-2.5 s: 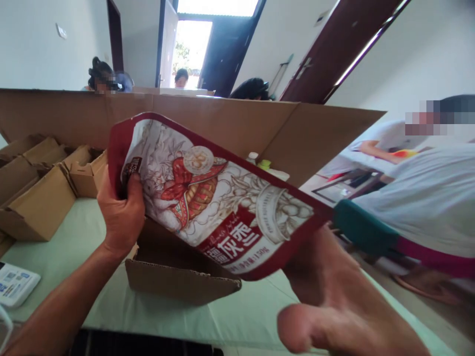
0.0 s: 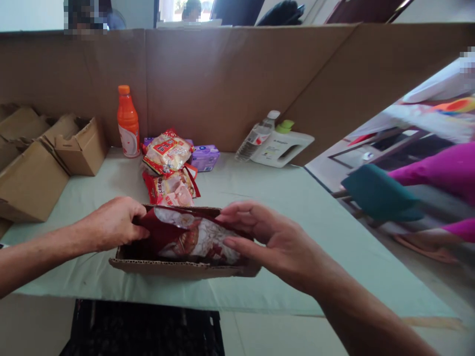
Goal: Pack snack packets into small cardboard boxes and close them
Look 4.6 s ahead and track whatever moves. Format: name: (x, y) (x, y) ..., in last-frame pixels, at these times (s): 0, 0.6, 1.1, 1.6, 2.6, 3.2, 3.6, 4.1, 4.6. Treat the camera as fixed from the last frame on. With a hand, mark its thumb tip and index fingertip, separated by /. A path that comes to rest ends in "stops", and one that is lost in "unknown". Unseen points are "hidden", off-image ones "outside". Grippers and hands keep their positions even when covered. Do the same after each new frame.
dark red and white snack packet: (194, 237) (176, 249) (174, 257) (171, 256) (166, 242) (166, 242) hidden hidden hidden
small brown cardboard box: (186, 251) (186, 251) (186, 251) (186, 251) (186, 251) (170, 247) (172, 251) (171, 249) (240, 265)
left hand: (144, 235)/(148, 240) (136, 245)/(142, 232) unknown
right hand: (219, 238)/(215, 220) (192, 236)/(183, 230) (183, 234)/(176, 238) (193, 235)/(185, 239) (238, 288)/(228, 244) (205, 256)/(220, 215) (209, 271)/(198, 237) (203, 280)/(194, 232) (278, 296)/(268, 252)

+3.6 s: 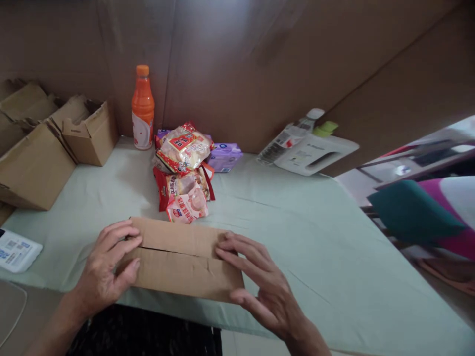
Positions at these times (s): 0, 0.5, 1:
small brown cardboard box: (183, 260) (180, 256) (253, 282)
left hand: (133, 255)/(143, 239) (129, 251)/(137, 242) (207, 255)/(217, 250)
right hand: (228, 294)/(216, 251) (219, 301)/(210, 243) (305, 329)/(301, 279)

